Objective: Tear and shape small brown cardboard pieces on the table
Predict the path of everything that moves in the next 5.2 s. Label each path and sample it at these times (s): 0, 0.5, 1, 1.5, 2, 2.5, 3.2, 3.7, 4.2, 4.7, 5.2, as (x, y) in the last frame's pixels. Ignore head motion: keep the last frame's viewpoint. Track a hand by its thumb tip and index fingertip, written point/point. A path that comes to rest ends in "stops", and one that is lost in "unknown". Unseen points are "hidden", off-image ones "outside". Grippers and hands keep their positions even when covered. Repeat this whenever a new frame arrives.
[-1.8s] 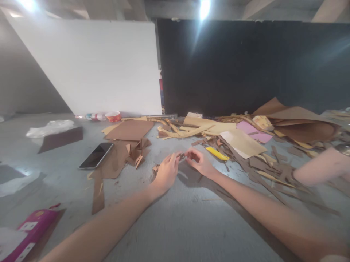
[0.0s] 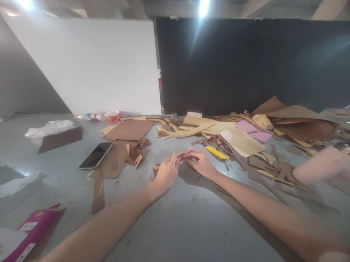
small folded brown cardboard piece: (180, 156) (180, 157) (180, 158) (167, 157) (155, 156) (145, 155) stops
left hand: (178, 159)/(183, 155) (178, 159)/(183, 155) (179, 160)/(184, 156) (174, 154)/(180, 148) (138, 164)/(137, 161) (137, 143)/(136, 145) (179, 166)/(175, 172) (177, 157)/(177, 156) (173, 154)/(175, 153) (175, 155)/(178, 156) (182, 160)/(181, 160)
right hand: (184, 159)/(182, 160) (185, 158)/(184, 159) (183, 160)/(184, 164) (195, 146)/(195, 148) (197, 150)/(194, 147) (197, 151)/(194, 147) (184, 157)/(183, 155) (184, 157)/(186, 153) (184, 162)/(179, 159) (182, 159)/(184, 163) (182, 160)/(184, 156)

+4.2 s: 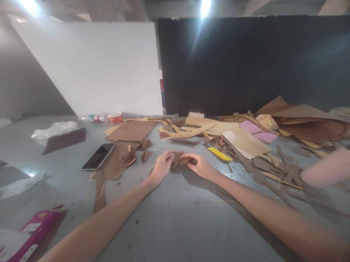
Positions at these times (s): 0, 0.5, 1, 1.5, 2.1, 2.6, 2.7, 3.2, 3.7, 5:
left hand: (175, 155)/(177, 154) (177, 156)/(179, 157) (184, 161)/(184, 162) (183, 164)/(184, 163) (182, 161)/(183, 164) (183, 162)/(183, 163) (183, 162)/(183, 163) (182, 163)/(182, 170) (181, 161)/(179, 170) (181, 172)/(187, 165)
right hand: (186, 164)/(181, 160) (184, 160)/(186, 164) (184, 161)/(186, 157) (184, 161)/(186, 156) (185, 160)/(186, 157) (184, 160)/(186, 158) (185, 160)/(186, 158) (182, 164)/(186, 164) (185, 158)/(190, 166) (187, 161)/(185, 159)

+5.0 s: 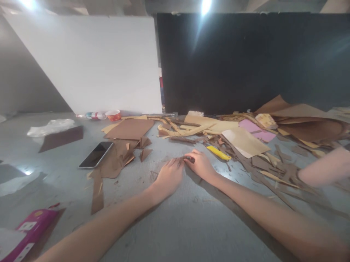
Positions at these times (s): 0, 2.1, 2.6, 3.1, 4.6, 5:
right hand: (185, 160)/(184, 158) (190, 166)/(184, 164) (189, 167)/(184, 165) (187, 166)/(183, 165) (186, 170)/(182, 166) (189, 166)/(185, 165)

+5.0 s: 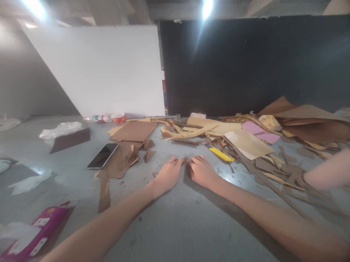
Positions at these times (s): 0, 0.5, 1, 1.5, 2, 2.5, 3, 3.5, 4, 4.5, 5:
right hand: (191, 168)/(188, 166) (184, 168)/(187, 164) (187, 165)/(185, 165) (185, 166)/(184, 166) (188, 161)/(189, 165) (188, 159)/(191, 163) (188, 162)/(193, 170) (190, 164)/(195, 172) (186, 165)/(189, 166) (192, 162)/(192, 166) (189, 166)/(187, 166)

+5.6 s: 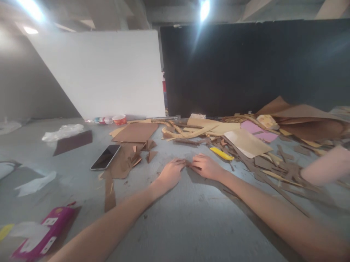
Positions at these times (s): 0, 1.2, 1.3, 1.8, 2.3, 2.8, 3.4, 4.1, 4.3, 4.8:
left hand: (178, 170)/(189, 167) (180, 171)/(189, 170) (181, 171)/(189, 170) (181, 173)/(190, 164) (182, 171)/(193, 167) (181, 171)/(193, 168) (182, 170)/(191, 169) (178, 171)/(188, 168) (179, 169)/(189, 164) (186, 161)/(184, 168)
right hand: (190, 167)/(190, 169) (189, 161)/(192, 163) (190, 162)/(192, 165) (191, 169)/(198, 177) (194, 155)/(193, 159) (190, 160)/(193, 162) (193, 164)/(195, 170) (193, 165)/(194, 170) (191, 164)/(192, 169) (189, 158)/(190, 165)

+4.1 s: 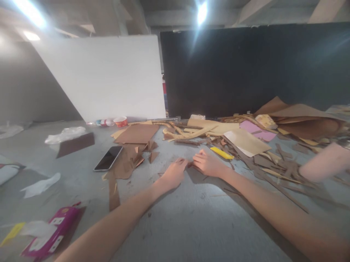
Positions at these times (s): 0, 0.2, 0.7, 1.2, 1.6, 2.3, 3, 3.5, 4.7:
left hand: (180, 170)/(190, 168) (181, 169)/(190, 163) (187, 161)/(186, 167) (186, 160)/(184, 166) (187, 161)/(185, 167) (185, 157)/(185, 160) (185, 157)/(185, 161) (187, 160)/(186, 164) (189, 163)/(187, 171)
right hand: (194, 164)/(195, 169) (192, 164)/(193, 169) (190, 158)/(192, 165) (189, 159)/(192, 166) (191, 157)/(189, 161) (189, 159)/(187, 166) (189, 157)/(188, 161) (188, 161)/(190, 167) (188, 160)/(190, 166)

